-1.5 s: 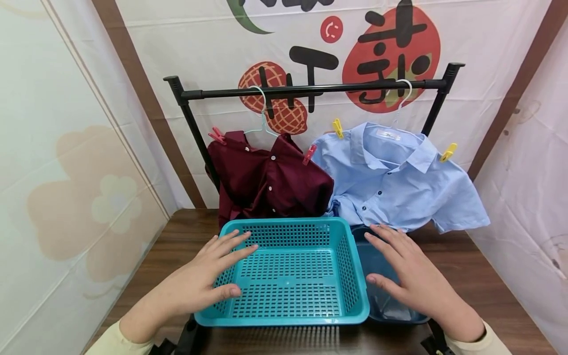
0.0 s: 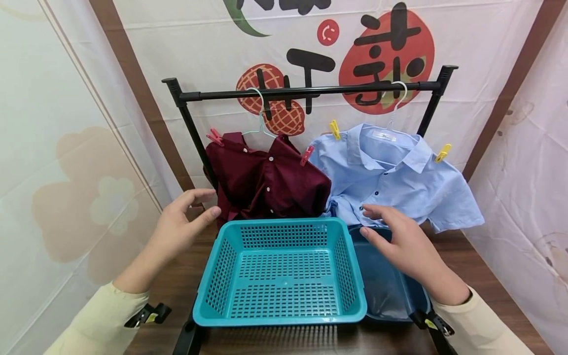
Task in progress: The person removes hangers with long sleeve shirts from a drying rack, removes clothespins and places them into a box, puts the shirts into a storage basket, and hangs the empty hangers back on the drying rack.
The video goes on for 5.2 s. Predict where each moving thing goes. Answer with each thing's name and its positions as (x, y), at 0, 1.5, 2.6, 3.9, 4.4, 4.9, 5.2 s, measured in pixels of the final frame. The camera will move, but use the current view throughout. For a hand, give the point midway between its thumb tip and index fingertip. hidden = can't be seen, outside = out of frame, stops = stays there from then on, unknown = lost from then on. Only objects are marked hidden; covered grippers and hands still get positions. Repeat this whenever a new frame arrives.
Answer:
left hand: (206, 201) (179, 137) (187, 137) (189, 143) stops
right hand: (351, 218) (338, 198) (321, 184) (303, 169) (300, 167) (303, 168) (305, 164)

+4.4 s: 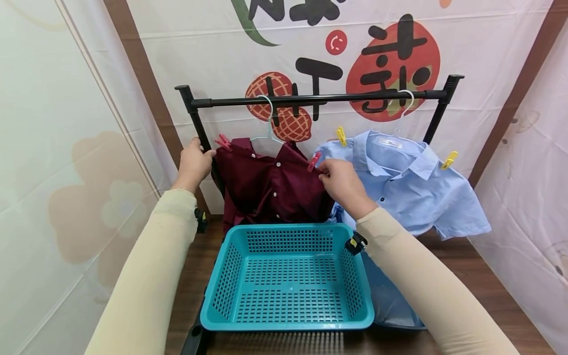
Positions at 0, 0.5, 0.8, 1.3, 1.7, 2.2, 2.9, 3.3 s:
maroon button-up shirt: (274, 189) (274, 190) (275, 187) (279, 185) (282, 184) (289, 180) (297, 160) (299, 147)
mint green wire hanger: (270, 129) (270, 129) (271, 125) (278, 120) (282, 118) (290, 111) (306, 78) (316, 49)
red clothespin: (314, 162) (314, 162) (317, 157) (325, 153) (332, 151) (344, 143) (365, 118) (378, 99)
red clothespin: (224, 143) (223, 143) (223, 138) (229, 136) (229, 134) (233, 130) (234, 98) (231, 71)
right hand: (307, 172) (309, 173) (312, 169) (320, 164) (327, 162) (340, 155) (358, 131) (369, 115)

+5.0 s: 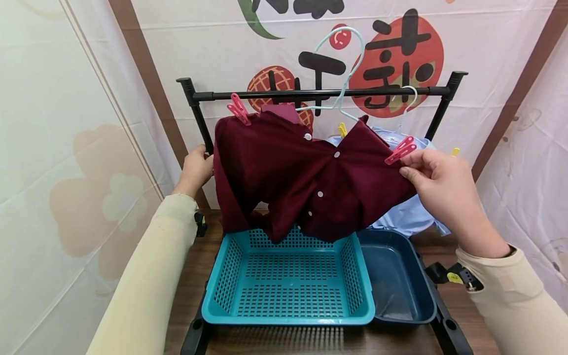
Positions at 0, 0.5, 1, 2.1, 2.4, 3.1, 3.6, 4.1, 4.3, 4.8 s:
maroon button-up shirt: (311, 179) (311, 194) (311, 212) (303, 235) (303, 238) stops
mint green wire hanger: (342, 95) (342, 120) (333, 144) (315, 183) (310, 193) (311, 203) stops
red clothespin: (400, 151) (396, 171) (387, 188) (369, 218) (364, 224) (367, 233) stops
red clothespin: (239, 109) (249, 132) (249, 158) (239, 202) (236, 211) (237, 224) (234, 230) stops
left hand: (203, 153) (207, 155) (208, 156) (208, 159) (208, 159) (209, 161) (208, 160) (193, 164) (194, 173) (198, 202)
right hand: (389, 167) (386, 185) (378, 202) (362, 231) (358, 236) (360, 246) stops

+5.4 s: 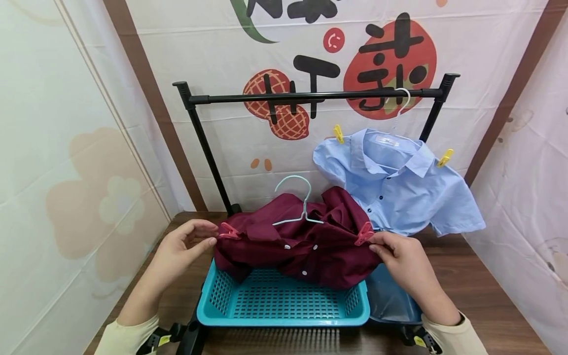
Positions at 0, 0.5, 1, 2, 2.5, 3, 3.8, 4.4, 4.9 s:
mint green wire hanger: (304, 208) (302, 211) (298, 212) (296, 208) (298, 210) (301, 214) (301, 214) (297, 209) (291, 205)
red clothespin: (364, 234) (363, 234) (361, 235) (358, 234) (362, 236) (362, 240) (364, 239) (376, 231) (399, 221)
red clothespin: (228, 232) (225, 237) (224, 237) (221, 236) (223, 238) (223, 239) (224, 239) (220, 237) (215, 235)
left hand: (205, 233) (212, 244) (213, 244) (208, 245) (210, 245) (211, 246) (212, 246) (208, 245) (203, 242)
right hand: (358, 244) (357, 244) (355, 245) (352, 247) (352, 235) (352, 238) (356, 237) (372, 229) (390, 219)

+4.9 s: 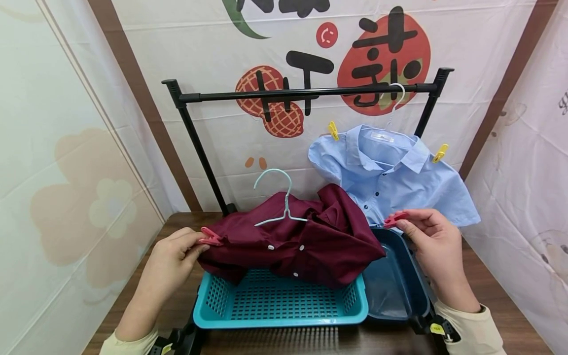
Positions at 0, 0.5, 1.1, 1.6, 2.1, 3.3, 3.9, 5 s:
maroon button-up shirt: (292, 241) (292, 240) (292, 240) (292, 240) (292, 240) (283, 242) (330, 232) (308, 238)
red clothespin: (396, 219) (395, 220) (392, 228) (377, 272) stops
right hand: (387, 217) (382, 219) (376, 228) (376, 226) (374, 224) (274, 245) (211, 235) (194, 240)

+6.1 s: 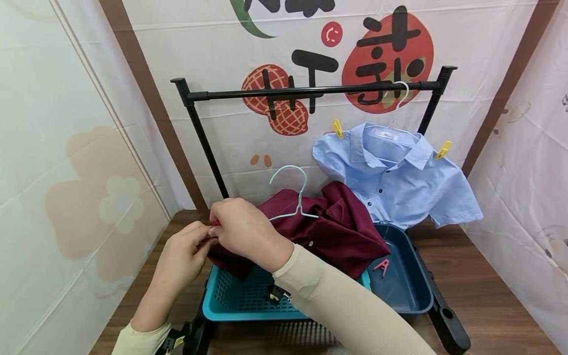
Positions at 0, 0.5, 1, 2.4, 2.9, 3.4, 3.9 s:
maroon button-up shirt: (312, 233) (311, 232) (311, 233) (342, 227) (276, 248) (288, 241) (296, 239)
mint green wire hanger: (300, 201) (297, 198) (299, 200) (301, 185) (301, 181) (298, 196) (298, 200)
red clothespin: (216, 223) (216, 219) (217, 213) (245, 215) (272, 215) (300, 213) (329, 212)
right hand: (201, 228) (199, 222) (199, 218) (228, 220) (255, 221) (284, 218) (315, 216)

